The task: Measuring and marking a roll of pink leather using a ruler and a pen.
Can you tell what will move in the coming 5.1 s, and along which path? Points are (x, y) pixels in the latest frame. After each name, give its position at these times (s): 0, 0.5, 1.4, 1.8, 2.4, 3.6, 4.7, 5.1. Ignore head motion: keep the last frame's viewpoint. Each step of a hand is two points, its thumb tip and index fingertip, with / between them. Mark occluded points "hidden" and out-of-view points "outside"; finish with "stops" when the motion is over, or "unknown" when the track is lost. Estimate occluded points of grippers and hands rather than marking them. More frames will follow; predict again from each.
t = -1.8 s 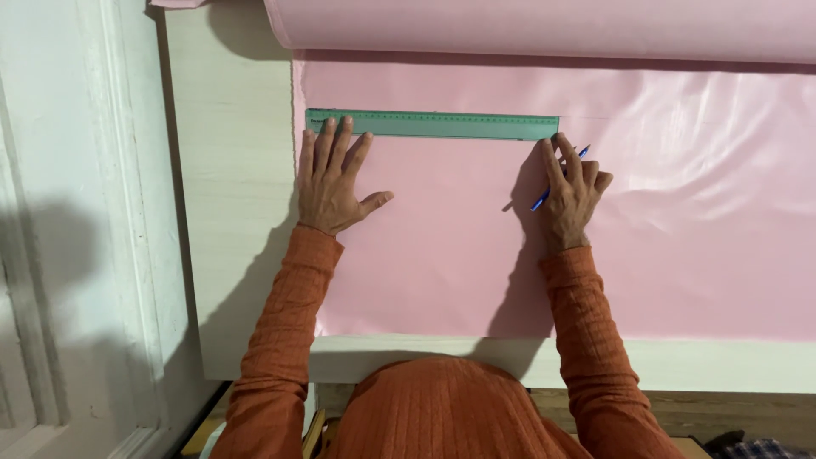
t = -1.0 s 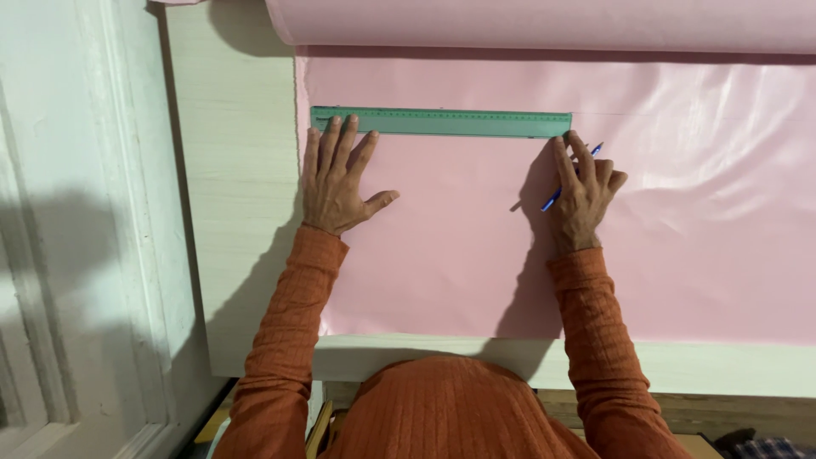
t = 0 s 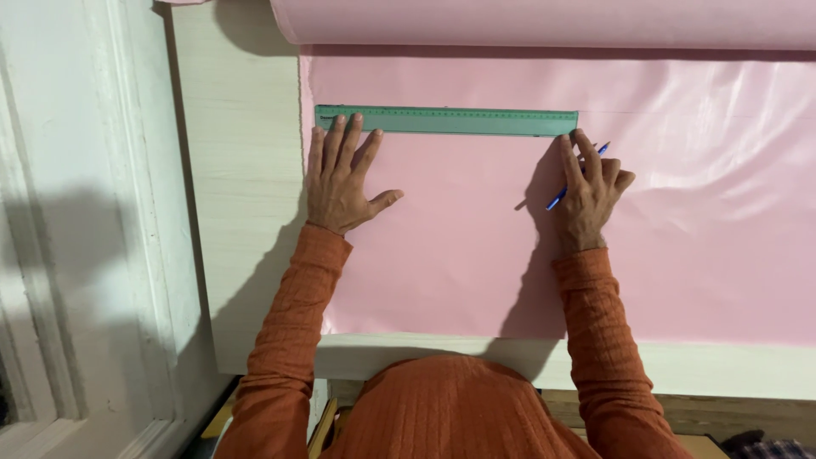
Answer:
green plastic ruler: (446, 121) (444, 119) (455, 123) (455, 121) (442, 123) (502, 308) (524, 316) (699, 377)
blue ballpoint pen: (578, 176) (575, 174) (351, 92) (349, 94) (593, 105) (756, 326) outside outside
left hand: (405, 190)/(381, 132) (403, 188)/(381, 131) (402, 201)/(376, 160) (402, 200)/(377, 160) (405, 195)/(381, 133) (453, 337)/(445, 295) (459, 344)/(468, 337) (618, 394)/(632, 391)
right hand: (572, 155)/(561, 132) (569, 153)/(559, 130) (336, 101)/(343, 93) (336, 106)/(340, 96) (571, 110)/(580, 101) (715, 310)/(733, 303) outside outside

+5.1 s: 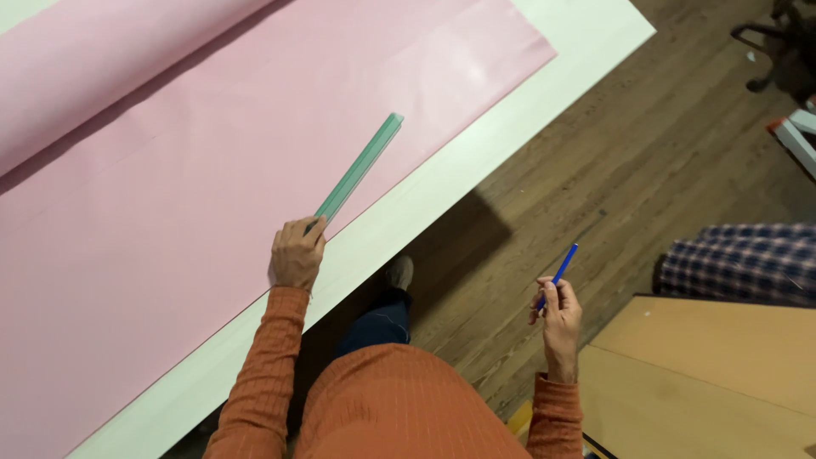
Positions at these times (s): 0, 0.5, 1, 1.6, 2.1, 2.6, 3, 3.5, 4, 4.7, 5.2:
green plastic ruler: (353, 175) (436, 184) (464, 188) (479, 162) (480, 162) (480, 160) (472, 170) (481, 149) (470, 144) stops
blue ballpoint pen: (556, 279) (590, 251) (602, 133) (579, 106) (583, 89) (584, 87) (576, 64) (436, 174) (417, 177) (410, 178) (410, 178)
left hand: (321, 232)/(325, 222) (407, 232)/(409, 220) (428, 228)/(439, 210) (465, 214)/(437, 206) (465, 214)/(433, 209) (462, 214)/(432, 209) (463, 219)/(432, 211) (471, 218)/(437, 210) (467, 213)/(432, 198) stops
right hand: (550, 284)/(540, 283) (588, 255)/(575, 267) (605, 139)/(591, 154) (575, 111)/(559, 100) (585, 98)/(567, 101) (583, 95)/(568, 99) (579, 76)/(573, 90) (425, 196)/(422, 186) (403, 200)/(406, 188) (396, 202)/(402, 187) (396, 202)/(401, 187)

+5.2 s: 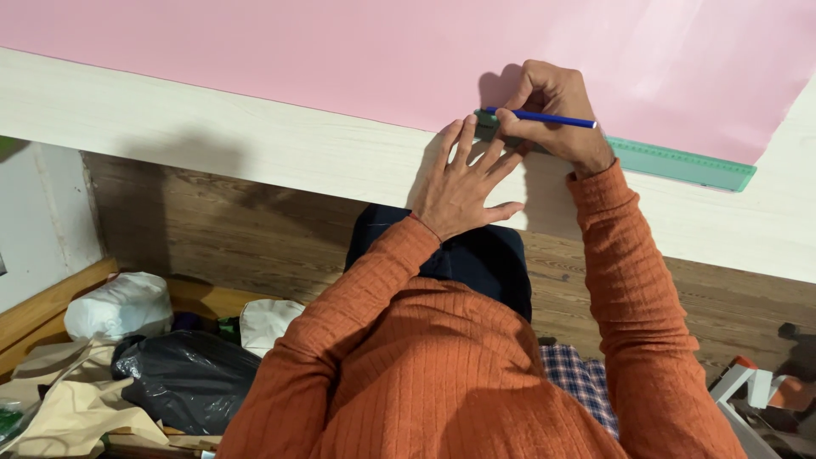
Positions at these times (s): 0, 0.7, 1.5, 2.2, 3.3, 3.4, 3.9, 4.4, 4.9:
blue ballpoint pen: (539, 117) (561, 103) (638, 72) (641, 71) (641, 75) (641, 75) (572, 102) (619, 82) (616, 84)
right hand: (496, 120)/(520, 113) (515, 105)/(537, 97) (616, 60)/(630, 63) (627, 58)/(634, 61) (621, 63)/(631, 67) (620, 62)/(631, 68) (529, 102)/(554, 97) (595, 71)/(609, 76) (590, 72)/(603, 76)

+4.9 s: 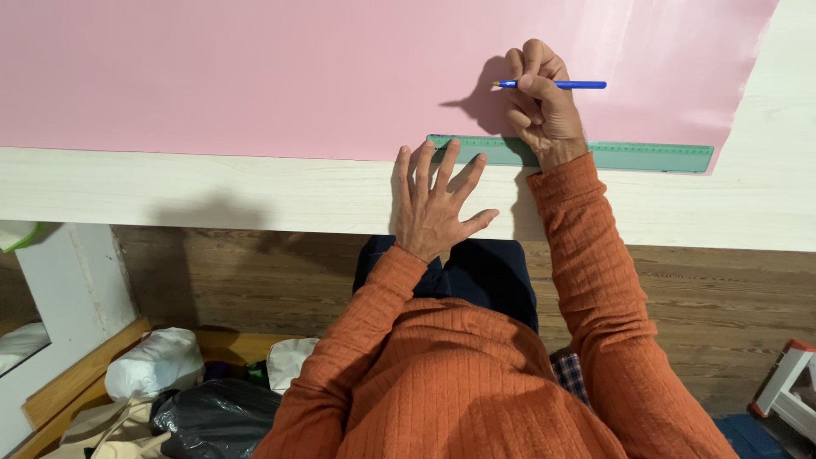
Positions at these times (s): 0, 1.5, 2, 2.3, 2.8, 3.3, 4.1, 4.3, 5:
green plastic ruler: (570, 154) (564, 147) (562, 146) (564, 148) (572, 153) (552, 151) (517, 136) (517, 134) (511, 131)
blue ballpoint pen: (549, 84) (474, 130) (476, 129) (479, 124) (670, 169) (681, 185) (637, 208) stops
left hand: (499, 212)/(483, 154) (495, 207)/(471, 162) (494, 208)/(471, 161) (495, 208)/(473, 160) (493, 213)/(488, 161) (481, 203)/(473, 153) (435, 190)/(424, 143) (435, 189)/(423, 141) (425, 188)/(412, 137)
right hand: (522, 78)/(537, 79) (435, 139)/(461, 127) (435, 136)/(459, 123) (441, 133)/(462, 121) (654, 134)/(642, 125) (678, 178)/(679, 145) (648, 171)/(635, 150) stops

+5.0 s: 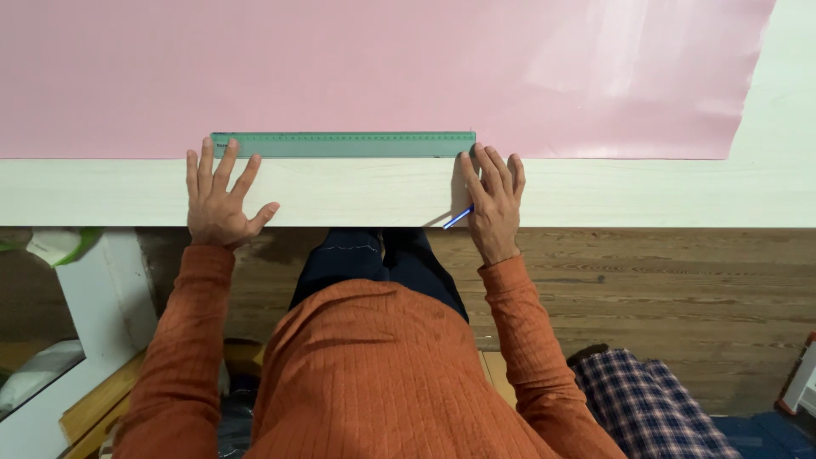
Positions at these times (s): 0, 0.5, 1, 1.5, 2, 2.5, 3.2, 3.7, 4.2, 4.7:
green plastic ruler: (343, 145) (341, 144) (343, 144) (345, 143) (345, 145) (350, 145) (367, 139) (351, 136) (368, 139) (366, 138)
blue ballpoint pen: (468, 212) (468, 211) (468, 213) (533, 137) (535, 118) (494, 85) (297, 117) (289, 115) (274, 113) (276, 113)
left hand: (281, 200)/(261, 155) (279, 202)/(258, 154) (280, 201)/(259, 153) (282, 198)/(260, 151) (282, 200)/(259, 153) (281, 206)/(262, 152) (314, 199)/(292, 149) (304, 192)/(281, 144) (320, 198)/(297, 148) (322, 198)/(294, 147)
right hand: (478, 176)/(460, 154) (477, 175)/(459, 154) (478, 176)/(460, 153) (499, 123)/(510, 118) (497, 112)/(516, 109) (460, 72)/(473, 70) (262, 126)/(275, 120) (254, 121)/(266, 115) stops

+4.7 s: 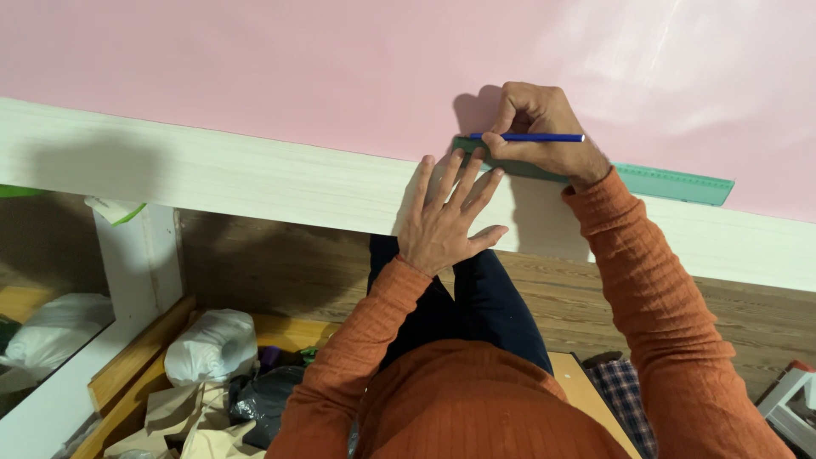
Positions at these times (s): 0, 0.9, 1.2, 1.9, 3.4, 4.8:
green plastic ruler: (595, 173) (588, 170) (589, 170) (588, 170) (585, 170) (476, 168)
blue ballpoint pen: (525, 138) (524, 136) (524, 137) (523, 138) (510, 142) (609, 239)
left hand: (508, 225)/(498, 169) (512, 224)/(494, 166) (512, 224)/(494, 167) (512, 224)/(495, 166) (509, 224)/(492, 169) (406, 223)/(380, 167)
right hand: (484, 145)/(511, 138) (486, 144)/(512, 137) (486, 144)/(513, 137) (486, 146)/(512, 139) (467, 145)/(495, 135) (586, 205)/(606, 190)

